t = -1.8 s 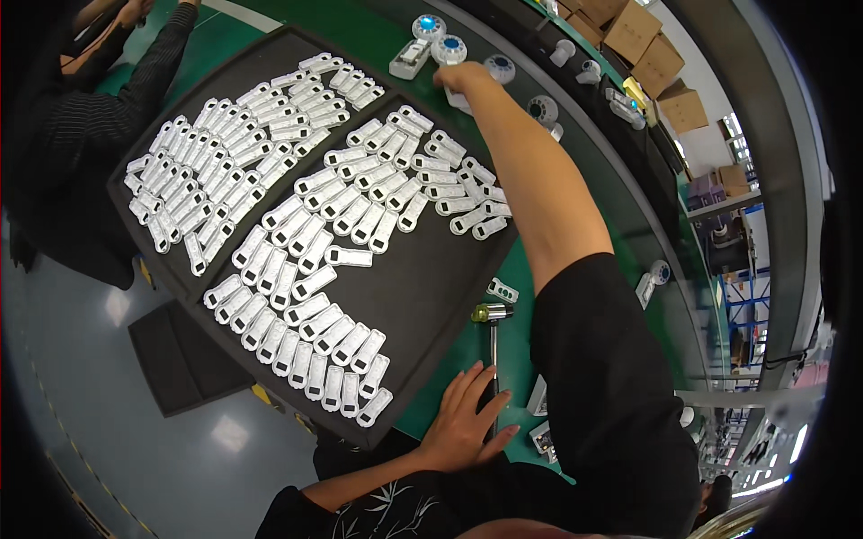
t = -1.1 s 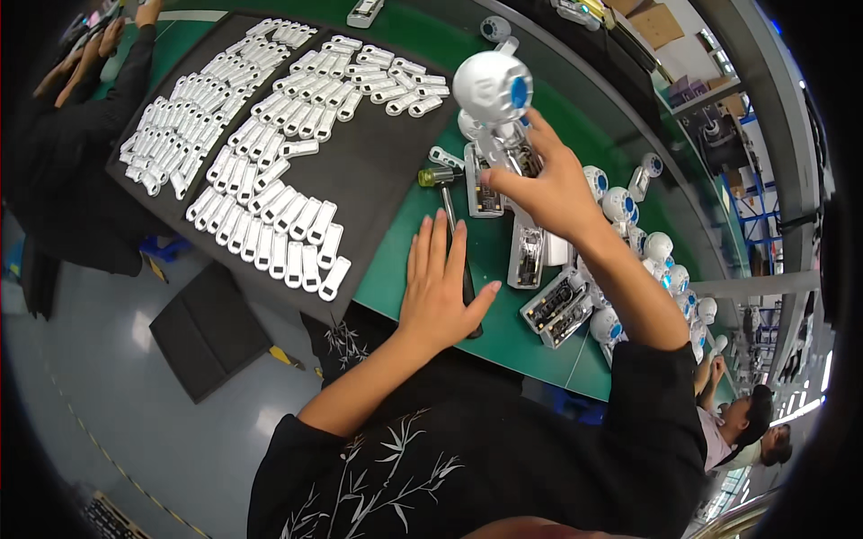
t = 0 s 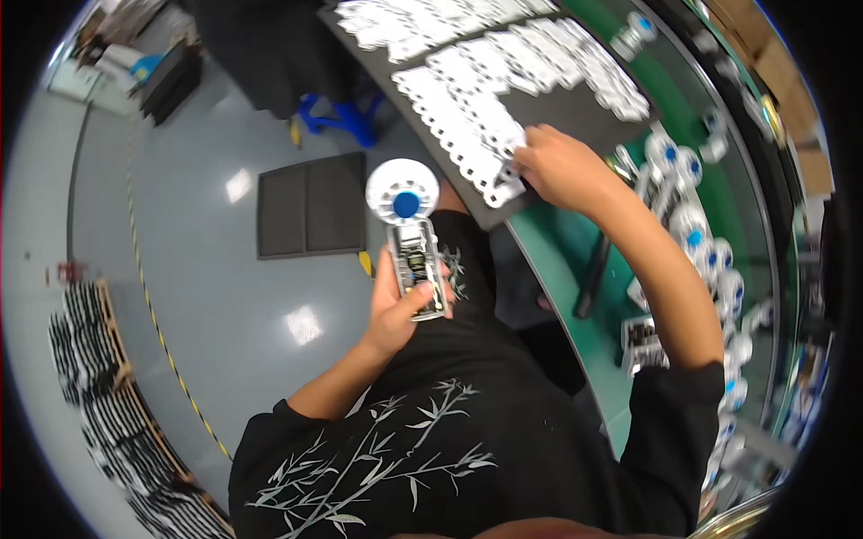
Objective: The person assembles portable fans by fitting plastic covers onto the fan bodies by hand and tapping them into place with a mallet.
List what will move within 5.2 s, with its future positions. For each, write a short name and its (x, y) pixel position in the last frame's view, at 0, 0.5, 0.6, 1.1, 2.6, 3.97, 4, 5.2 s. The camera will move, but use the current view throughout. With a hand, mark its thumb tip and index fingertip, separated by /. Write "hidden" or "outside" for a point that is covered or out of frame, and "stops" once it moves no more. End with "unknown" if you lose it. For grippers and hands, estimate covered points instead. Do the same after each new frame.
mallet with yellow and black head: (605, 229) (605, 229) (605, 229) (605, 229) (680, 283) (622, 289) (619, 288) (628, 241)
white portable fan with blue center: (411, 240) (518, 172) (573, 179) (603, 200) (556, 160) (600, 159) (589, 153) (697, 168)
white plastic cover with window: (514, 159) (620, 223) (645, 269) (685, 272) (566, 199) (608, 199) (596, 192) (699, 187)
left hand: (432, 281)/(422, 242) (530, 249)/(501, 171) (576, 259)/(550, 170) (634, 292)/(628, 212) (582, 236)/(574, 173) (578, 160)/(606, 172) (575, 159)/(601, 173) (580, 228)/(600, 223)
right hand: (532, 171)/(530, 166) (619, 218)/(622, 197) (643, 241)/(640, 220) (696, 277)/(687, 242) (682, 288)/(659, 303) (629, 338)/(608, 355) (624, 312)/(605, 338) (706, 190)/(684, 200)

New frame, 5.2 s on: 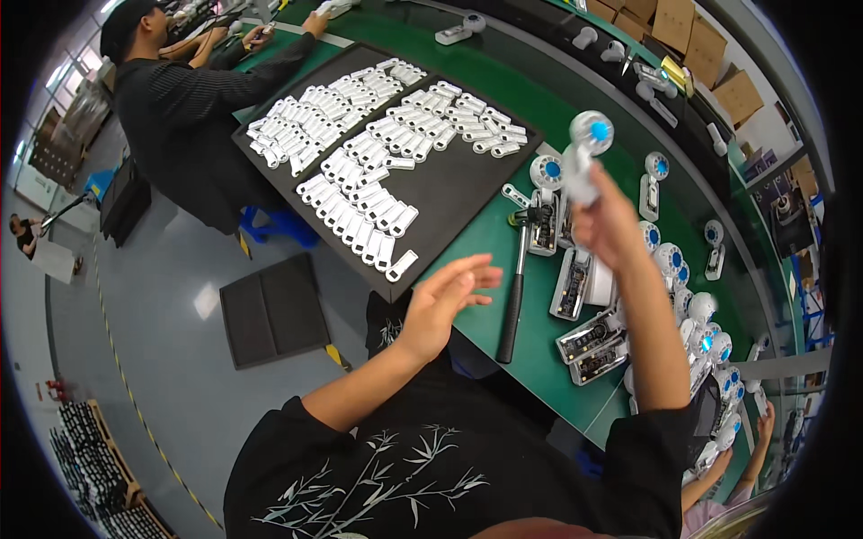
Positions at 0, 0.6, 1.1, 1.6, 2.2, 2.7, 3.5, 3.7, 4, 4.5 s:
white portable fan with blue center: (584, 159) (697, 229) stops
white portable fan with blue center: (543, 203) (543, 203) (538, 190) (480, 147) (305, 250) (341, 243) (491, 238) (496, 234) (502, 236) (432, 236)
white plastic cover with window: hidden hidden hidden hidden hidden (429, 231) (529, 272) (528, 272) (519, 280) (438, 277)
left hand: (457, 267)/(483, 255) (287, 298)/(286, 232) (356, 183)/(364, 163) (490, 204)/(481, 182) (325, 291)/(329, 264) (364, 299)/(359, 264) (515, 305)/(484, 236) (520, 297)/(481, 227) (516, 294)/(480, 227) (457, 297)/(438, 250)
right hand: (586, 177)/(569, 197) (545, 191)/(554, 175) (530, 162)/(545, 140) (483, 91)/(500, 72) (399, 225)/(394, 214) (430, 248)/(435, 205) (525, 275)/(530, 241) (520, 279)/(533, 251) (511, 286)/(524, 265) (476, 293)/(483, 251)

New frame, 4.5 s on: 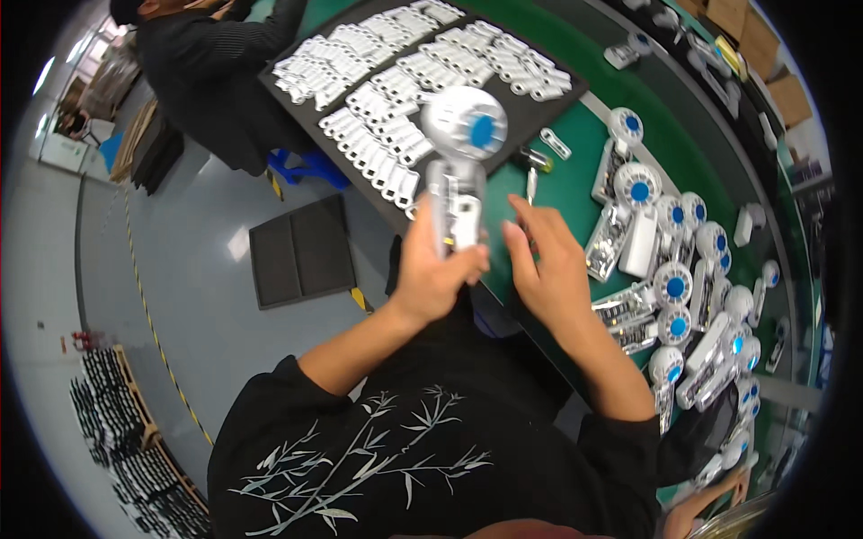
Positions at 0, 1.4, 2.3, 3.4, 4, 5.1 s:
mallet with yellow and black head: (530, 199) (625, 301) (543, 298) (575, 312) (562, 333) (586, 349)
white portable fan with blue center: (458, 175) (446, 157) (465, 153) (424, 251) (435, 249) (501, 189)
white plastic cover with window: (464, 224) (454, 190) (465, 200) (429, 276) (418, 280) (488, 216)
left hand: (483, 248)/(467, 195) (469, 223)/(460, 173) (480, 239)/(468, 178) (418, 245)/(449, 248) (411, 247)/(448, 262) (485, 204)/(501, 206)
right hand: (505, 246)/(517, 200) (609, 308)/(578, 289) (529, 311)/(534, 319) (585, 306)/(565, 333) (558, 334)/(538, 359) (587, 353)/(569, 364)

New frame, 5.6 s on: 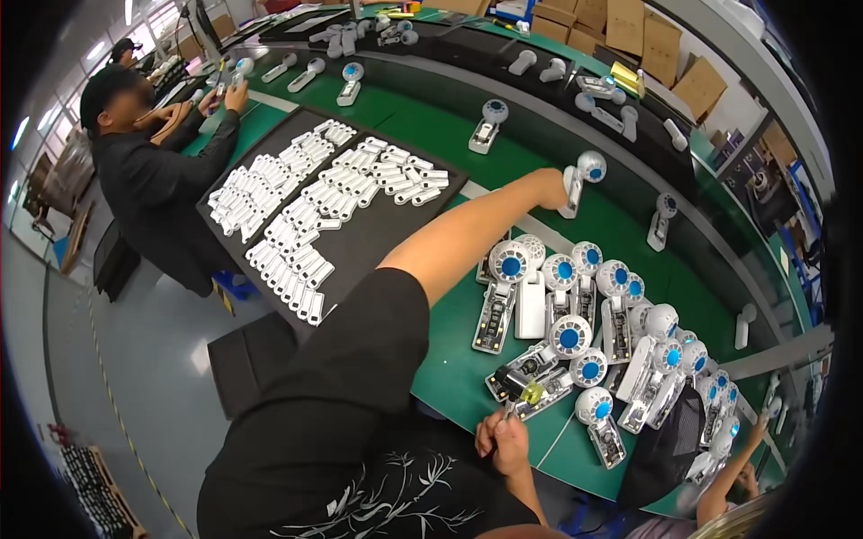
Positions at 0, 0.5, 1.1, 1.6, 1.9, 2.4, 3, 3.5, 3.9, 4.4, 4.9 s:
mallet with yellow and black head: (507, 415) (504, 413) (523, 378) (366, 292) (357, 299) (346, 302) (475, 321) (486, 316) (488, 303) (528, 297) (513, 312)
white portable fan with blue center: (580, 185) (726, 337) stops
white portable fan with blue center: (500, 294) (500, 294) (426, 283) (191, 354) (192, 368) (199, 359) (390, 371) (422, 352) (406, 341) (408, 319) (444, 301)
white plastic cover with window: (316, 309) (316, 309) (316, 309) (316, 309) (316, 309) (317, 321) hidden hidden hidden (502, 303) (463, 332)
left hand: (564, 199)/(558, 193) (504, 269)/(478, 251) (448, 316)/(440, 289) (230, 362)/(218, 343) (231, 370)/(221, 356) (242, 360)/(236, 348) (403, 426)/(425, 361) (444, 406)/(456, 334) (421, 405)/(449, 345) (420, 368)/(437, 303) (463, 356)/(419, 261)
right hand: (502, 422)/(491, 432) (498, 421)/(491, 432) (505, 371)/(506, 395) (354, 300)/(366, 295) (354, 307)/(359, 301) (349, 309)/(345, 303) (445, 329)/(445, 321) (466, 312)/(463, 298) (473, 297)/(466, 286) (514, 287)/(494, 263) (463, 323)/(477, 299)

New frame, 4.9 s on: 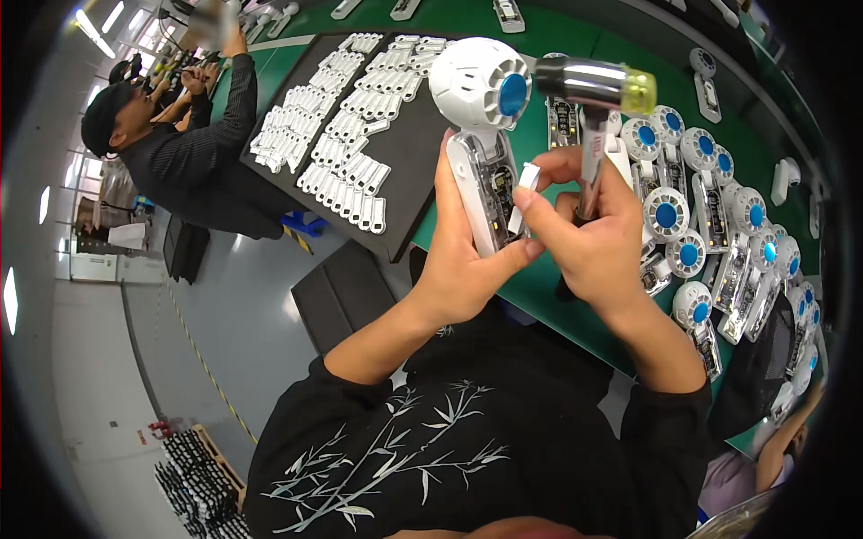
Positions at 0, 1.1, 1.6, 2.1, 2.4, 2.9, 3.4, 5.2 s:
mallet with yellow and black head: (589, 175) (629, 227) (577, 226) (511, 225) (517, 208) (524, 238) (552, 234) (399, 167)
white portable fan with blue center: (483, 148) (409, 168) (399, 170) (399, 167) (401, 170) (546, 68) (694, 73) (694, 73)
white portable fan with blue center: (405, 7) (405, 7) (405, 7) (405, 7) (405, 7) (405, 7) (405, 7) (323, 277)
white plastic cover with window: (525, 197) (436, 194) (434, 197) (430, 192) (434, 187) (507, 99) hidden hidden
left hand: (537, 240)/(463, 134) (455, 229)/(439, 155) (448, 221)/(429, 143) (449, 225)/(428, 145) (441, 192)/(436, 150) (510, 62)/(525, 74) (567, 108)/(521, 77) (301, 301)/(298, 287)
right hand: (529, 195)/(542, 164) (591, 235)/(574, 243) (533, 237)/(556, 261) (522, 245)/(540, 270) (509, 217)/(522, 233) (532, 242)/(509, 284) (563, 246)/(530, 291) (394, 175)/(398, 166)

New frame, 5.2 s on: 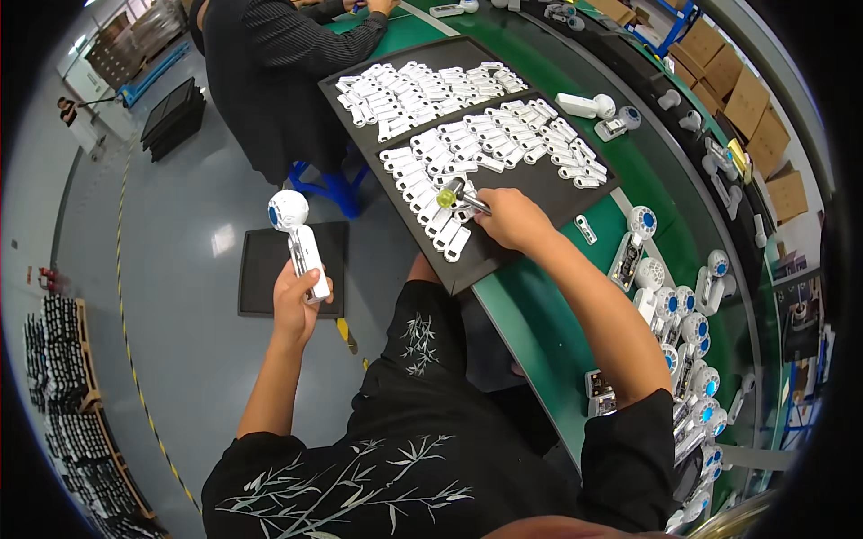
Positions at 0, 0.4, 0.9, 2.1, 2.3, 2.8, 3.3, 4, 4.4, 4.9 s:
mallet with yellow and black head: (485, 210) (553, 239) (649, 326) (665, 342) (674, 334) (653, 352) (613, 333) (672, 424) (595, 357) (601, 328)
white portable fan with blue center: (301, 245) (337, 225) (507, 221) (584, 239) (587, 233) (583, 240) (553, 213) (552, 224) (560, 230) (510, 201)
white plastic cover with window: hidden (524, 223) (638, 305) (646, 319) (649, 313) (623, 314) (577, 275) (573, 283) (584, 276) (553, 253)
left hand: (313, 272)/(313, 253) (368, 268)/(365, 234) (579, 318)/(576, 257) (631, 335)/(621, 250) (628, 338)/(622, 249) (619, 333)/(620, 262) (579, 307)/(577, 240) (573, 327)/(582, 252) (564, 253)/(582, 254) (558, 250)/(562, 238)
right hand: (478, 214)/(482, 208) (531, 233)/(537, 216) (644, 308)/(627, 279) (664, 310)/(658, 288) (655, 308)/(661, 292) (629, 322)/(639, 308) (646, 352)/(621, 363) (617, 370)/(602, 384) (618, 367)/(598, 378) (594, 310)/(581, 325)

